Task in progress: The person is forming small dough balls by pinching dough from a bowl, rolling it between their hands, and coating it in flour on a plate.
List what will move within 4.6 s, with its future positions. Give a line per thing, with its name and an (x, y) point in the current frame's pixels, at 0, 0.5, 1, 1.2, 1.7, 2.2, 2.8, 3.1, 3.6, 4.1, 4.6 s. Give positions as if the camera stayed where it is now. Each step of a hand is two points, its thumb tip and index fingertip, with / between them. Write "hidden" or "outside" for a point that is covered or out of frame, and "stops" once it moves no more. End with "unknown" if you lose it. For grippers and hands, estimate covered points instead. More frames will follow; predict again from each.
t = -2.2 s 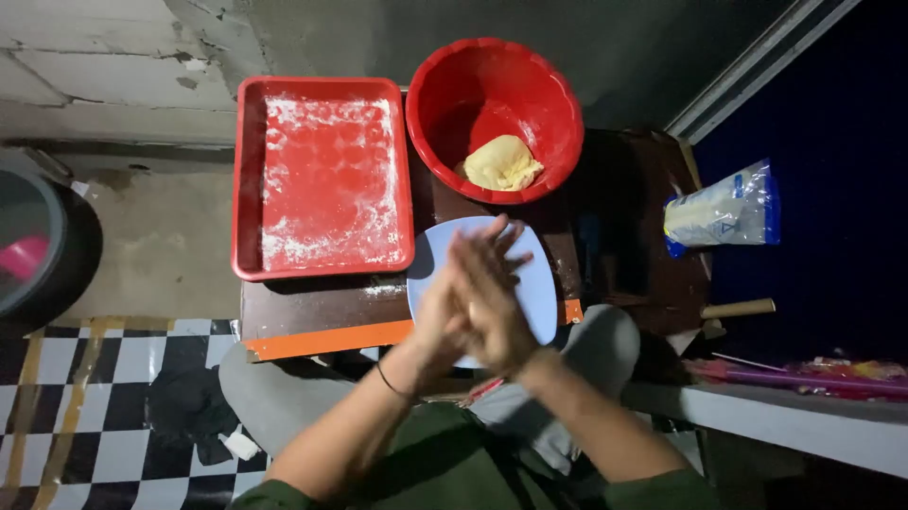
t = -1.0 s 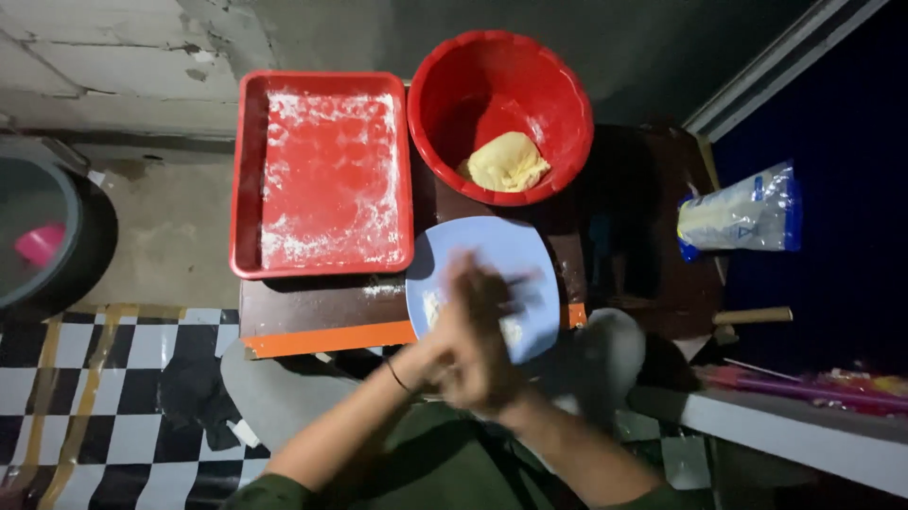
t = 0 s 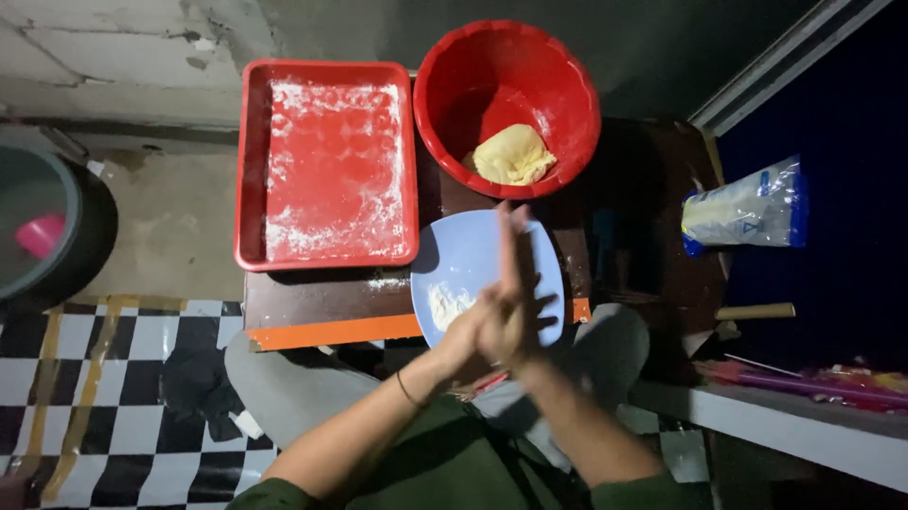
small piece of pale yellow dough: hidden hidden hidden hidden hidden hidden hidden hidden hidden (500, 314) (501, 290)
left hand: (509, 298)/(523, 294) (475, 259)/(523, 250) (498, 306)/(510, 292) (505, 302)/(504, 304) (479, 264)/(517, 248) (491, 264)/(533, 258) (440, 226)/(475, 211) (451, 240)/(492, 225) (466, 240)/(510, 226) (527, 271)/(542, 254) (525, 309)/(518, 249)
right hand: (485, 292)/(499, 214) (485, 293)/(490, 231) (500, 270)/(514, 205) (476, 309)/(483, 231) (413, 375)/(429, 269) (476, 274)/(493, 201) (418, 321)/(440, 230) (451, 291)/(479, 204) (524, 245)/(520, 195) (517, 267)/(516, 201) (424, 343)/(436, 266)

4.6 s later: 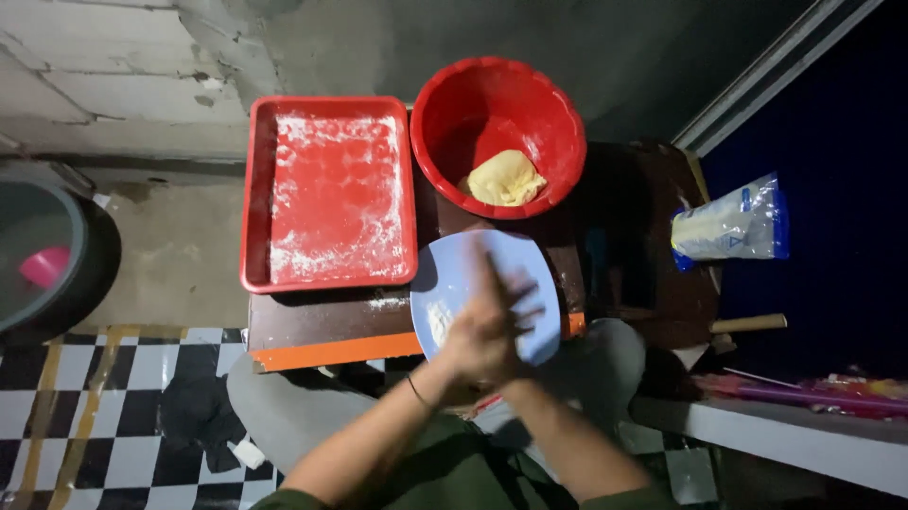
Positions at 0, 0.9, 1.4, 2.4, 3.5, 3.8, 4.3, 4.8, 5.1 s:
small piece of pale yellow dough: (498, 300) (499, 275) stops
left hand: (522, 318)/(513, 260) (416, 317)/(425, 311) (427, 323)/(421, 318) stops
right hand: (425, 352)/(435, 278) (487, 278)/(493, 253) (473, 304)/(482, 267) (521, 284)/(509, 250) (485, 281)/(498, 244) (478, 286)/(494, 247) (523, 295)/(501, 271) (506, 291)/(490, 267) (517, 301)/(499, 283)

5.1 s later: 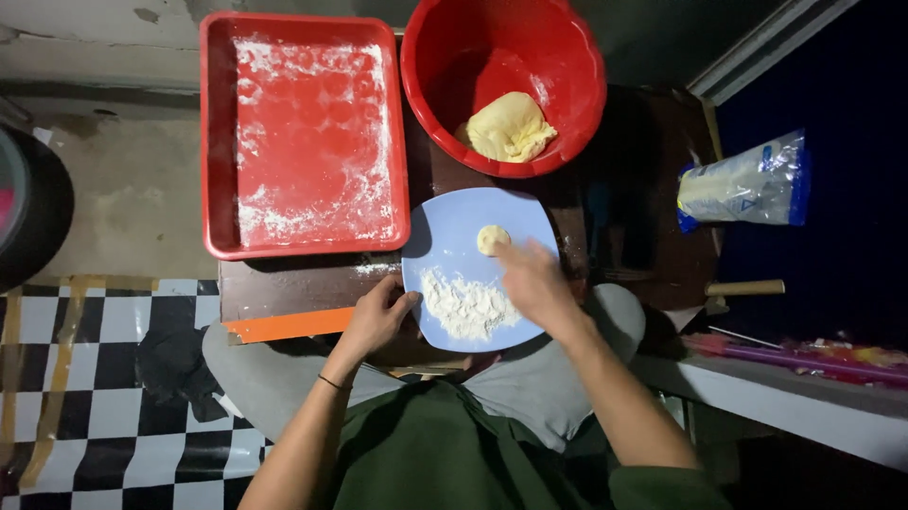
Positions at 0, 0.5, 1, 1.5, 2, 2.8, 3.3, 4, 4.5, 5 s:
right hand: (515, 269)/(496, 249) (512, 256)/(488, 239) (498, 276)/(478, 249) (510, 270)/(483, 246) (490, 268)/(475, 243) (516, 267)/(497, 249) (499, 256)/(480, 236) (508, 275)/(490, 252) (504, 249)/(481, 233) (488, 247)/(485, 227)

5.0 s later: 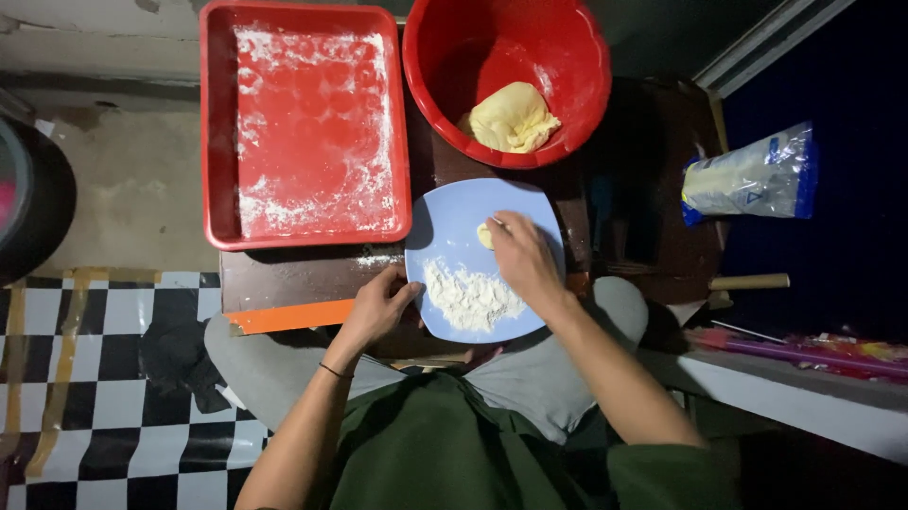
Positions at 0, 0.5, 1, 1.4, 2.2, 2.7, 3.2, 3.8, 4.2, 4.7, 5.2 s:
small piece of pale yellow dough: (488, 235) (486, 228) (499, 239) (488, 230) (486, 229) (490, 224) (493, 220) (507, 234) (484, 271) (483, 277) (489, 266)
left hand: (421, 285)/(414, 284) (422, 284)/(414, 286) (427, 290)/(420, 291) (423, 286)/(414, 287) (421, 288)/(413, 290) (421, 286)/(413, 288) (420, 286)/(412, 288) (412, 290)/(401, 287) (482, 271)/(481, 261) (462, 281)/(465, 262) (465, 287)/(470, 273)
right hand: (491, 240)/(489, 220) (484, 236)/(485, 219) (489, 286)/(494, 245) (494, 241)/(489, 226) (508, 271)/(487, 230) (497, 261)/(489, 233) (479, 253)/(474, 217) (518, 244)/(517, 229) (489, 282)/(487, 250) (501, 290)/(500, 263) (530, 252)/(527, 235)

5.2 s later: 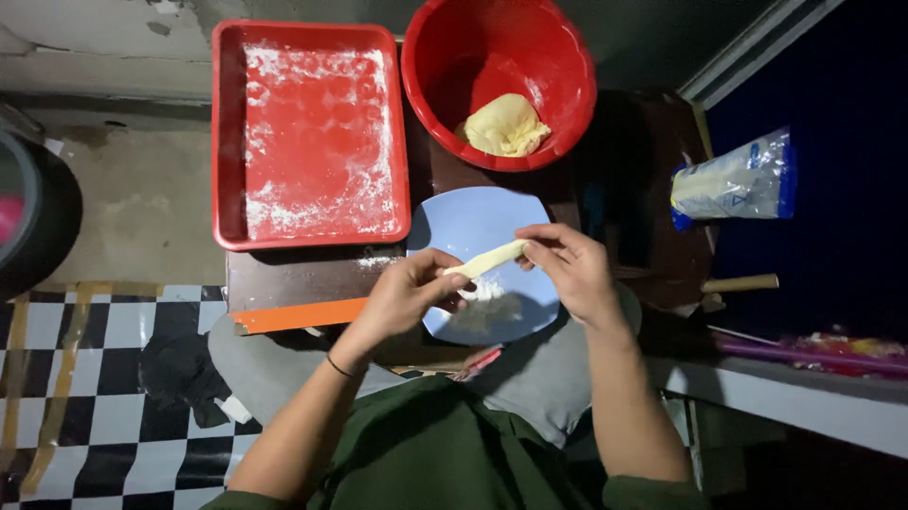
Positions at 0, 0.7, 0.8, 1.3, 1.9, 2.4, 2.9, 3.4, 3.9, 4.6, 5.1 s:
small piece of pale yellow dough: (485, 261) (476, 269) (478, 270) (484, 281) (516, 308) (516, 309) (501, 317) (508, 297) (504, 263) (523, 270) (537, 287)
left hand: (463, 280)/(467, 268) (479, 273)/(476, 244) (483, 269)/(474, 246) (485, 273)/(474, 252) (507, 316)/(504, 302) (513, 330)/(511, 284) (494, 324)/(499, 304) (500, 299)/(499, 282) (501, 275)/(496, 249) (515, 287)/(514, 253) (525, 307)/(524, 269)
right hand: (524, 246)/(521, 231) (482, 291)/(469, 280) (481, 299)/(467, 285) (493, 304)/(480, 313) (539, 299)/(533, 312) (534, 279)/(528, 287) (528, 299)/(508, 323) (511, 315)/(519, 283) (518, 277)/(522, 253) (536, 279)/(543, 262) (555, 292)/(557, 278)

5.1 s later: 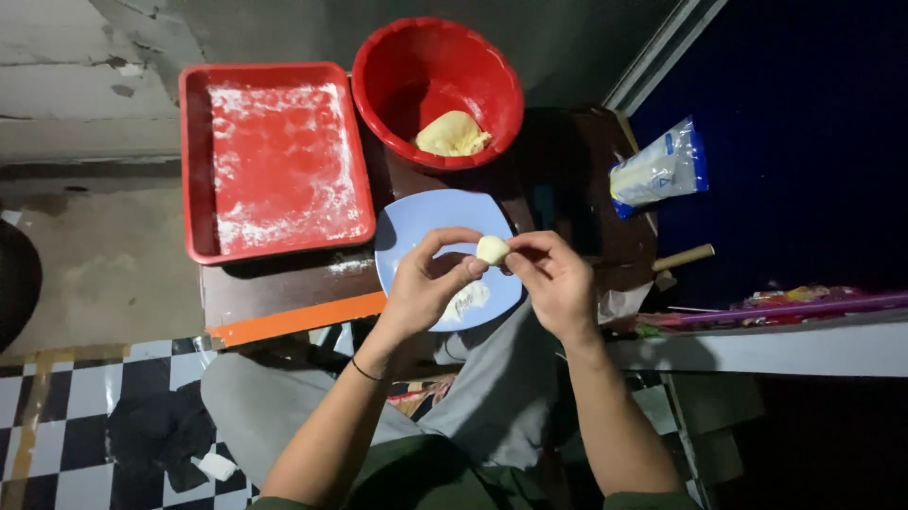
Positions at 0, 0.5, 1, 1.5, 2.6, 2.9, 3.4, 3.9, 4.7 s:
small piece of pale yellow dough: (492, 249) (481, 272) (497, 278) (498, 260) (487, 218) (496, 220) (505, 213) (476, 212) (554, 215)
left hand: (484, 265)/(479, 235) (470, 281)/(469, 259) (481, 279)/(482, 268) (496, 269)/(479, 254) (480, 238)/(480, 228) (495, 248)/(500, 232) (514, 255)/(524, 236) (478, 227)/(456, 196) (575, 211)/(558, 205)
right hand: (510, 254)/(510, 240) (496, 279)/(500, 265) (503, 285)/(512, 270) (510, 269)/(517, 261) (496, 229)/(504, 228) (501, 238)/(507, 233) (502, 221)/(501, 231) (486, 210)/(489, 203) (571, 222)/(566, 214)

